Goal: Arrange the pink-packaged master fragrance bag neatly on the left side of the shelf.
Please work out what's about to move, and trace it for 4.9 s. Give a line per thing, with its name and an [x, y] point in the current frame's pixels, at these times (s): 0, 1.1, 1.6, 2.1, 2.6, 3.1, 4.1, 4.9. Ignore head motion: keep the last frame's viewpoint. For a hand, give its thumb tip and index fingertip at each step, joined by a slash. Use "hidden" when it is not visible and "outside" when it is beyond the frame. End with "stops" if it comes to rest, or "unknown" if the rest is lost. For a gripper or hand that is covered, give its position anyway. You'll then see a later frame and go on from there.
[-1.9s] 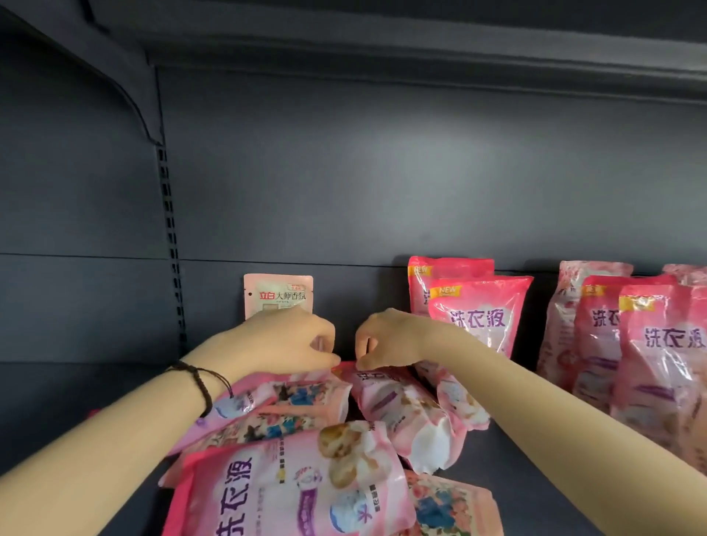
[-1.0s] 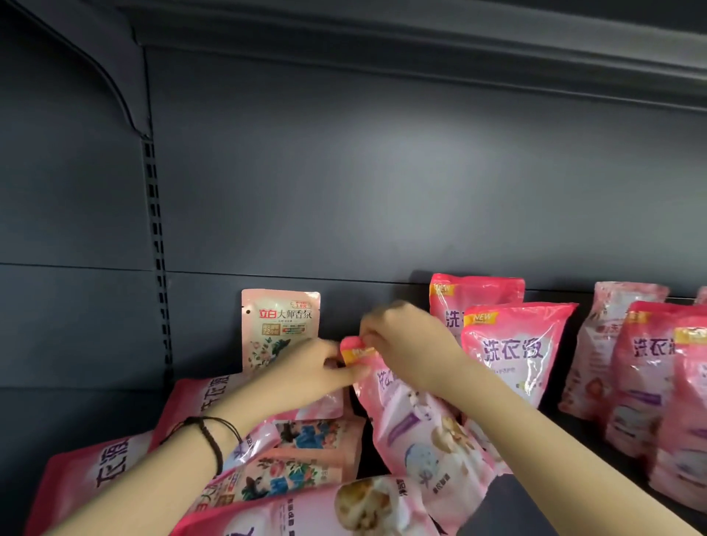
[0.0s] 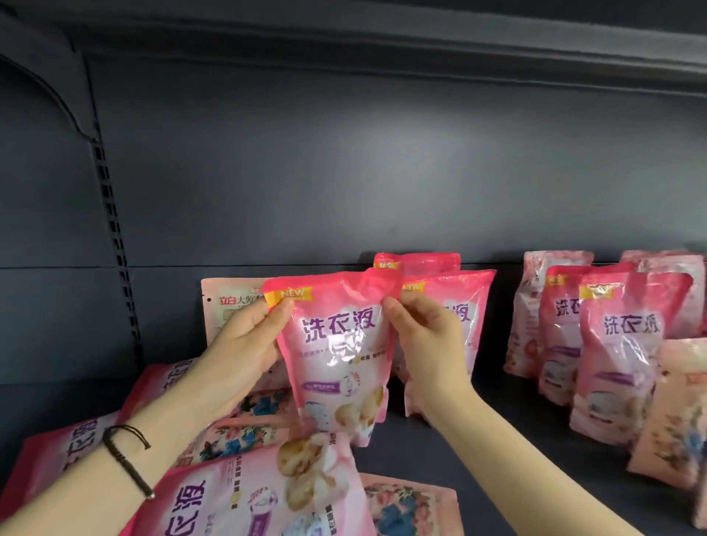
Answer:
pink laundry detergent pouch: [337, 354] [502, 380] [486, 356] stops
pink laundry detergent pouch: [164, 384] [164, 384] [164, 384] [164, 384] [203, 381] [215, 346] [267, 314] [563, 403]
left hand: [292, 301]/[316, 300] [464, 363]/[420, 360] [263, 531]/[219, 497] [142, 458]/[112, 452] [156, 372]/[123, 404] [157, 307]/[153, 321] [203, 238]/[209, 233] [542, 329]/[560, 318]
right hand: [385, 301]/[379, 309] [528, 346]/[561, 367] [424, 463]/[429, 444] [254, 439]/[262, 405] [247, 357]/[258, 350] [223, 284]/[223, 285] [335, 200]/[316, 232] [638, 310]/[595, 326]

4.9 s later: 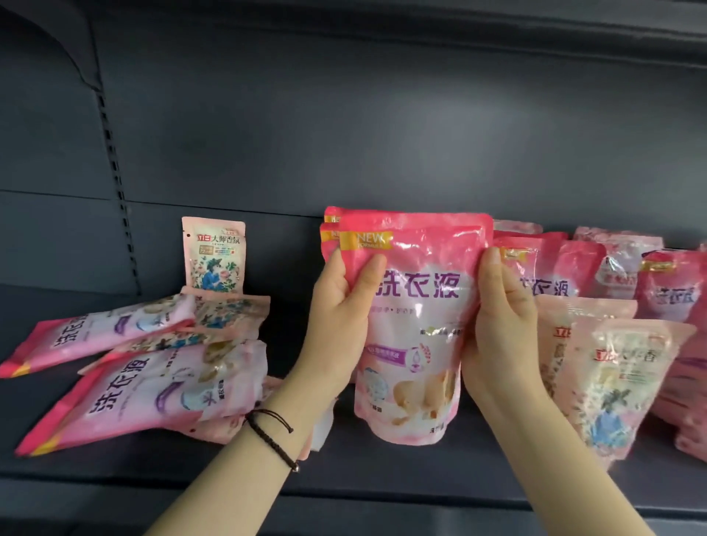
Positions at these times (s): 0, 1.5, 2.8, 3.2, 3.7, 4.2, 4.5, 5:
pink laundry detergent pouch: [412, 326] [423, 342] stops
peach floral fragrance pouch: [214, 257] [214, 257] [196, 252] [225, 240] [257, 260] [210, 254] [210, 255] [145, 239]
left hand: [383, 256]/[393, 245] [100, 346]/[102, 329] [198, 265]/[201, 266] [235, 253]/[247, 245] [272, 271]/[285, 257] [239, 273]/[255, 263] [247, 274]/[260, 269] [208, 281]/[191, 281]
right hand: [484, 253]/[451, 266] [207, 341]/[229, 316] [242, 264]/[243, 268] [287, 248]/[280, 249] [320, 275]/[317, 269] [287, 277]/[285, 271] [295, 271]/[298, 272] [261, 300]/[280, 286]

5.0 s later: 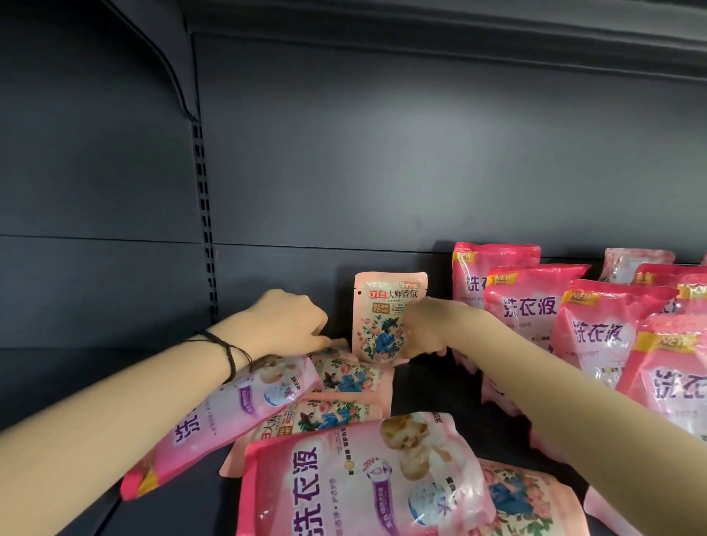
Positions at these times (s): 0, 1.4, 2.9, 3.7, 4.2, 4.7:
pink laundry detergent pouch: [362, 481] [361, 491] [417, 332] [407, 332] [418, 332] [420, 304]
left hand: [337, 335]/[310, 334] [254, 443]/[263, 447] [391, 321]/[385, 285] [396, 360]/[383, 328] [404, 359]/[390, 338] [421, 466]/[378, 436]
right hand: [401, 353]/[406, 332] [326, 429]/[339, 446] [447, 313]/[444, 304] [436, 346]/[437, 335] [447, 339]/[452, 341] [506, 453]/[514, 434]

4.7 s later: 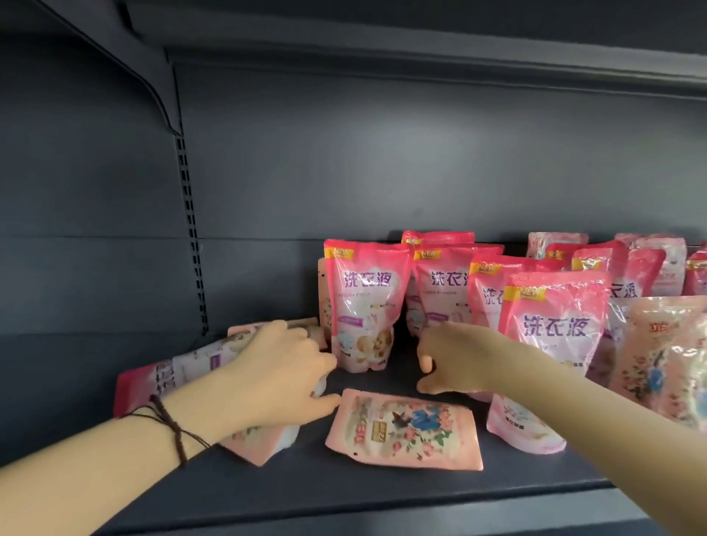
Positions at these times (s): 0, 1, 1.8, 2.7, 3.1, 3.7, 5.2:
peach floral fragrance pouch: [405, 431] [386, 370] [372, 330] [373, 322] stops
pink laundry detergent pouch: [177, 374] [177, 374] [177, 374] [177, 374] [177, 374] [172, 371] [175, 281]
left hand: [347, 389]/[321, 374] [331, 341]/[333, 328] [335, 310]/[338, 310] [243, 397]/[222, 385] [190, 363]/[187, 347] [166, 354]/[159, 367] [170, 225]/[171, 239]
right hand: [418, 383]/[430, 373] [409, 331]/[401, 343] [380, 347]/[391, 322] [336, 378]/[346, 357] [246, 355]/[261, 332] [207, 329]/[219, 329] [236, 242]/[228, 256]

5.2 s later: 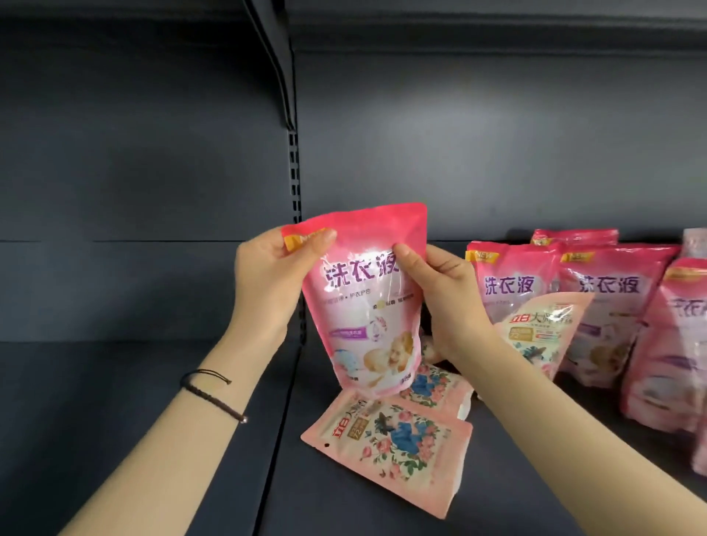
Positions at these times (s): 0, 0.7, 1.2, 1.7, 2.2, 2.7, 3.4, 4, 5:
pink laundry detergent pouch: [365, 298] [640, 394] [617, 381] [569, 350] [566, 297] stops
peach floral fragrance pouch: hidden [369, 346] [369, 346] [369, 346] [369, 346] [369, 346] [385, 347] [337, 292] [553, 386]
left hand: [337, 233]/[329, 249] [593, 295]/[573, 278] [590, 467]/[562, 378] [553, 412]/[526, 339] [471, 430]/[422, 418] [340, 371]/[308, 366] [346, 334]/[344, 333] [308, 287]/[310, 281] [543, 360]/[534, 358]
right hand: [396, 251]/[387, 266] [653, 331]/[648, 331] [578, 466]/[670, 374] [554, 414]/[577, 324] [557, 440]/[544, 409] [395, 377]/[392, 355] [362, 340]/[359, 331] [347, 267]/[341, 273] [617, 350]/[581, 347]

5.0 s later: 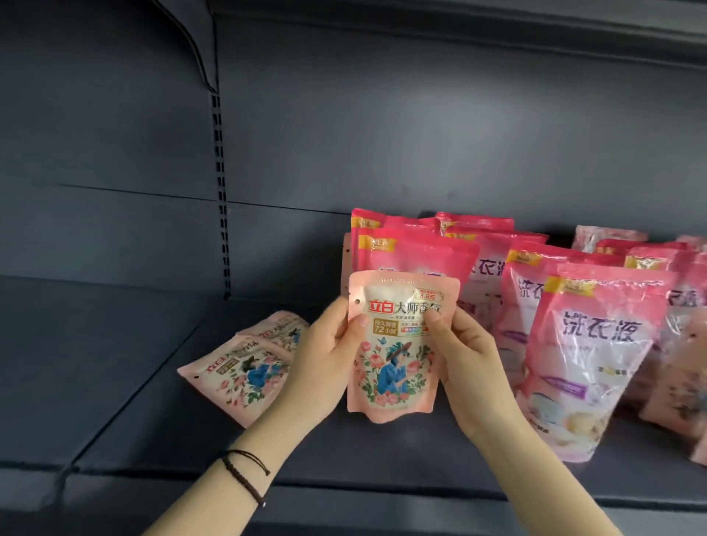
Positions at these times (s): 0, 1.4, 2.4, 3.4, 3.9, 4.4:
peach floral fragrance pouch: [395, 345] [428, 341] stops
peach floral fragrance pouch: [278, 333] [278, 333] [272, 293] [266, 284] [403, 381] [419, 390]
left hand: [369, 315]/[373, 316] [228, 327]/[213, 321] [240, 273]/[246, 272] [246, 241]/[263, 240] [383, 335]/[386, 329] [406, 463]/[398, 389]
right hand: [430, 312]/[407, 308] [265, 325]/[282, 311] [280, 234]/[256, 234] [293, 253]/[306, 274] [435, 345]/[416, 339] [408, 457]/[427, 389]

